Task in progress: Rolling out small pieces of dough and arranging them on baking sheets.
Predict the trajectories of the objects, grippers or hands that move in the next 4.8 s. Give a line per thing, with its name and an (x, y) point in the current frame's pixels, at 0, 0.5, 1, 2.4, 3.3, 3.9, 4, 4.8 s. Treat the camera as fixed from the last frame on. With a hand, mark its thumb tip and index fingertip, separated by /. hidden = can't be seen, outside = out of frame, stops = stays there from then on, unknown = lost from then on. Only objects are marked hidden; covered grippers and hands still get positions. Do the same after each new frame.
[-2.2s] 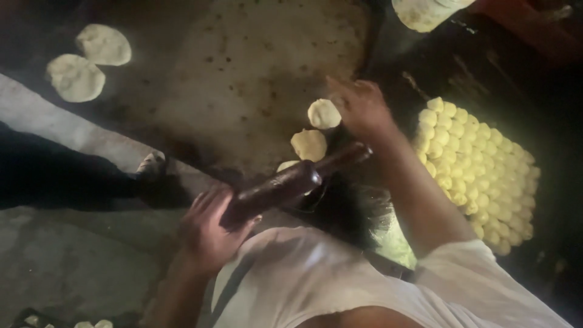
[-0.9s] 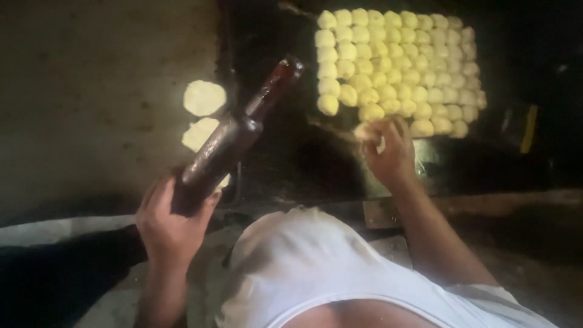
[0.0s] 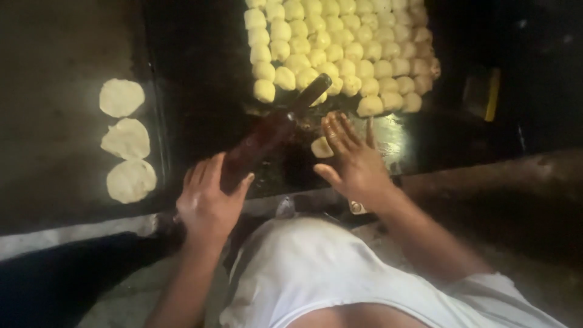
dark wooden rolling pin: (260, 146) (313, 161) (315, 165) (168, 230) (249, 156) (312, 134) (310, 125) (247, 219)
small dough piece: (322, 148) (322, 143) (322, 143) (143, 70) (124, 68) stops
small dough piece: (264, 90) (264, 90) (264, 90) hidden (337, 159) (326, 149) (326, 149) (335, 170)
left hand: (247, 175)/(219, 153) (285, 169)/(272, 142) (289, 183)/(285, 149) (164, 271)/(120, 256) (231, 189)/(203, 158) (293, 141)/(276, 121) (284, 124)/(267, 112) (224, 251)/(207, 212)
right hand: (313, 168)/(323, 120) (367, 133)/(365, 128) (372, 150)/(367, 142) (202, 104)/(188, 89) (340, 172)/(338, 133) (374, 104)/(370, 104) (370, 93)/(368, 94) (345, 157)/(344, 150)

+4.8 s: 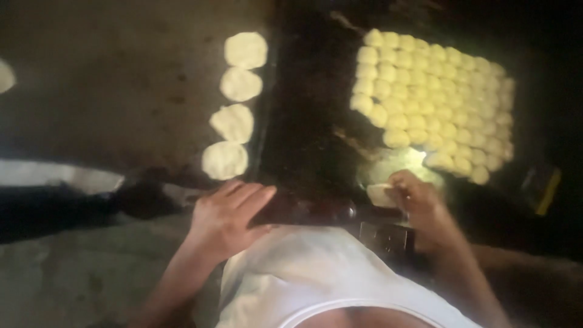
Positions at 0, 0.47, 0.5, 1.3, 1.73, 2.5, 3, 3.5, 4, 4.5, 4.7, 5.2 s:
dark wooden rolling pin: (305, 210) (232, 218) (227, 218) (245, 200) (296, 176) (365, 173) (349, 187) (275, 212) (213, 229) (249, 202) (291, 197) (340, 150)
small dough piece: (382, 194) (246, 13) (243, 22) (254, 18) stops
small dough piece: (362, 103) (375, 101) (376, 101) (402, 97) (421, 142) (382, 176) (382, 176) (361, 176) outside outside stops
small dough piece: (378, 116) (378, 116) (378, 116) (378, 116) (378, 116) (378, 116) (378, 116) (378, 116) (378, 116) (378, 116) (406, 133) (389, 178)
left hand: (274, 234)/(273, 193) (214, 249)/(189, 214) (210, 250)/(184, 216) (223, 228)/(196, 200) (274, 201)/(258, 167) (342, 176)/(342, 143) (323, 198)/(331, 166) (252, 237)/(244, 197) (198, 264)/(172, 230) (221, 227)/(197, 194) (261, 217)/(248, 181) (314, 173)/(308, 135)
right hand: (388, 187)/(387, 181) (275, 25)/outside (276, 22)/outside (388, 95)/(388, 85) (416, 149)/(431, 124) (421, 165)/(416, 170) (401, 185)/(400, 176) (366, 164)/(370, 155) outside (389, 119)/(384, 102) (409, 139)/(405, 122) (358, 210)/(373, 172)

